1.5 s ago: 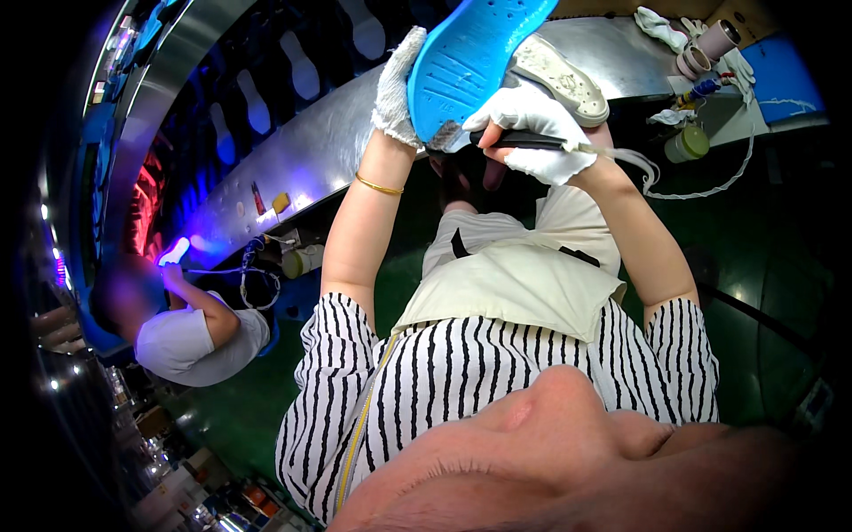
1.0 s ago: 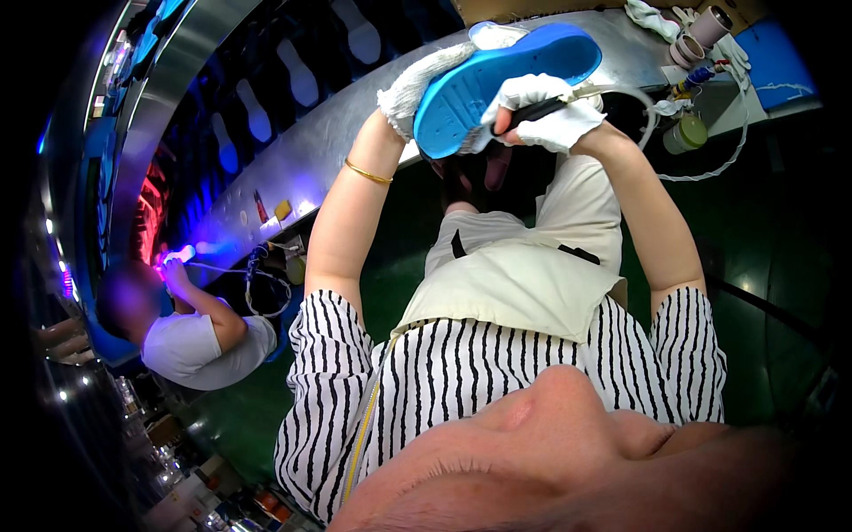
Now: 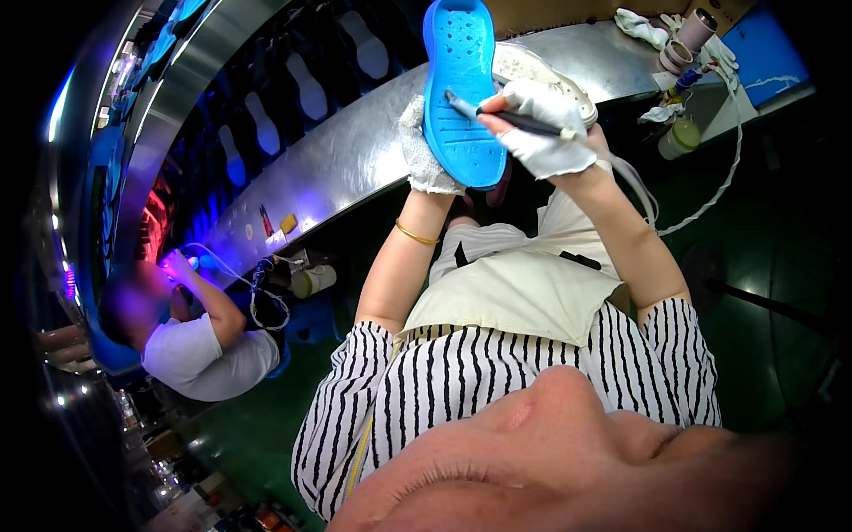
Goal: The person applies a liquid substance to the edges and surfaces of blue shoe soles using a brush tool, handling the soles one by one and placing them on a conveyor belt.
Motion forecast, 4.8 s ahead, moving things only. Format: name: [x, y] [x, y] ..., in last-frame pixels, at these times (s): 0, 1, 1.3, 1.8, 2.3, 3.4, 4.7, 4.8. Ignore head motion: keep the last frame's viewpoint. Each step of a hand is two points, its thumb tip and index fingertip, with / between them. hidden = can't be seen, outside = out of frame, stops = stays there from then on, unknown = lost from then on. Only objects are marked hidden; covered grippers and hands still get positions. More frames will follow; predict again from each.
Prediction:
blue shoe sole: [462, 90] [439, 116] [430, 100] outside outside hidden hidden hidden
blue shoe sole: hidden hidden hidden [173, 0] outside [402, 188] [426, 178] [431, 185]
black-handled brush with feed tube: [513, 120] [513, 109] [540, 142] [611, 104] [596, 75] [547, 77] [474, 179] [483, 176]
left hand: [413, 100]/[454, 83] [382, 129]/[436, 105] [385, 94]/[433, 63] unknown
right hand: [485, 126]/[489, 114] [491, 118]/[489, 103] [531, 140]/[526, 140] [581, 111]/[589, 101] [559, 79]/[566, 63] [510, 80]/[517, 63] [454, 189]/[454, 175] [462, 188]/[462, 174]

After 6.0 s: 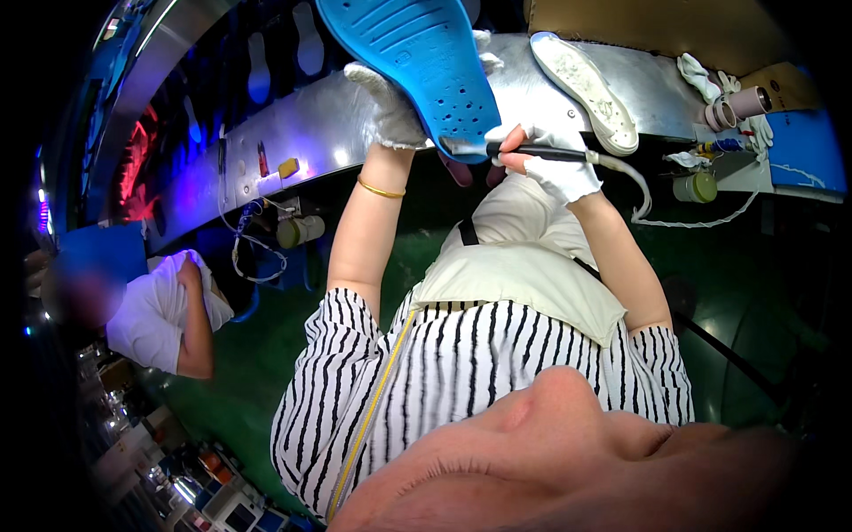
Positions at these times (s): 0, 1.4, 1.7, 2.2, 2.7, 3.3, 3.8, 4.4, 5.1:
blue shoe sole: [423, 60] [463, 83] [420, 42] [468, 123] [483, 120] [451, 103] [438, 67] [423, 50] [442, 48]
black-handled brush with feed tube: [526, 150] [531, 113] [561, 112] [565, 104] [529, 131] [539, 132] [515, 136] [489, 142] [515, 164]
left hand: [320, 85]/[444, 16] [467, 27]/[475, 54] outside [438, 93]/[491, 89] [432, 80]/[486, 74] [380, 79]/[447, 53] [369, 81]/[442, 48] [355, 57]/[428, 17] [360, 36]/[446, 16]
right hand: [505, 163]/[508, 153] [523, 133]/[516, 126] [539, 127]/[541, 120] [536, 101]/[547, 91] [515, 129]/[517, 117] [511, 136]/[517, 123] [483, 144]/[491, 134] [466, 154]/[466, 142] [490, 182]/[492, 169]

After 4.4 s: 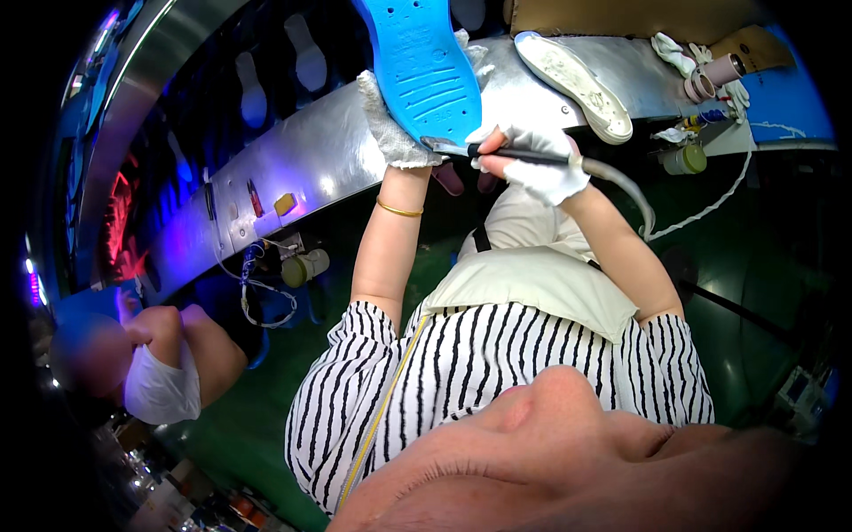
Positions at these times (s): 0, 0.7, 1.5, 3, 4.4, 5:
blue shoe sole: [421, 64] [444, 61] [531, 84] [453, 71] hidden hidden
black-handled brush with feed tube: [506, 153] [534, 173] [559, 134] [534, 126] [652, 122] [605, 107]
left hand: [358, 78]/[424, 29] [363, 55]/[449, 27] [514, 52]/[528, 73] [407, 89]/[460, 65] unknown
right hand: [484, 168]/[483, 156] [512, 193]/[513, 180] [546, 154]/[541, 147] [519, 123]/[519, 114] [624, 119]/[636, 110] [577, 107]/[588, 85]

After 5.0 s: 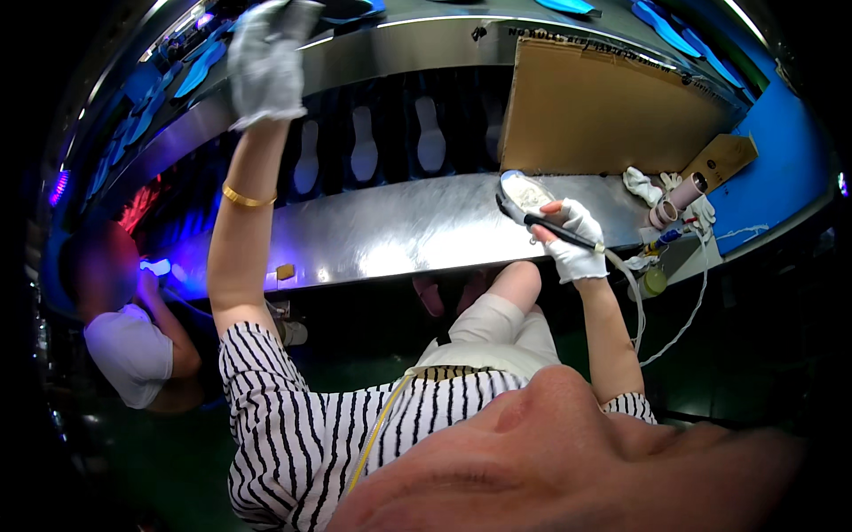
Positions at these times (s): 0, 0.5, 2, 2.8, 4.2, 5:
blue shoe sole: [333, 11] [407, 296] [465, 282] [402, 201] [453, 211] [406, 209]
black-handled brush with feed tube: [551, 227] [537, 239] [518, 292] [489, 281] [491, 256] [521, 234]
left hand: [274, 20]/[273, 6] [357, 186]/[405, 198] [425, 255]/[470, 258] [357, 206]/[434, 168] [461, 166]/[471, 187] [367, 168]/[422, 172]
right hand: [529, 228]/[538, 209] [519, 239]/[528, 221] [494, 298]/[500, 289] [477, 285]/[476, 278] [482, 270]/[478, 265] [498, 242]/[506, 232]

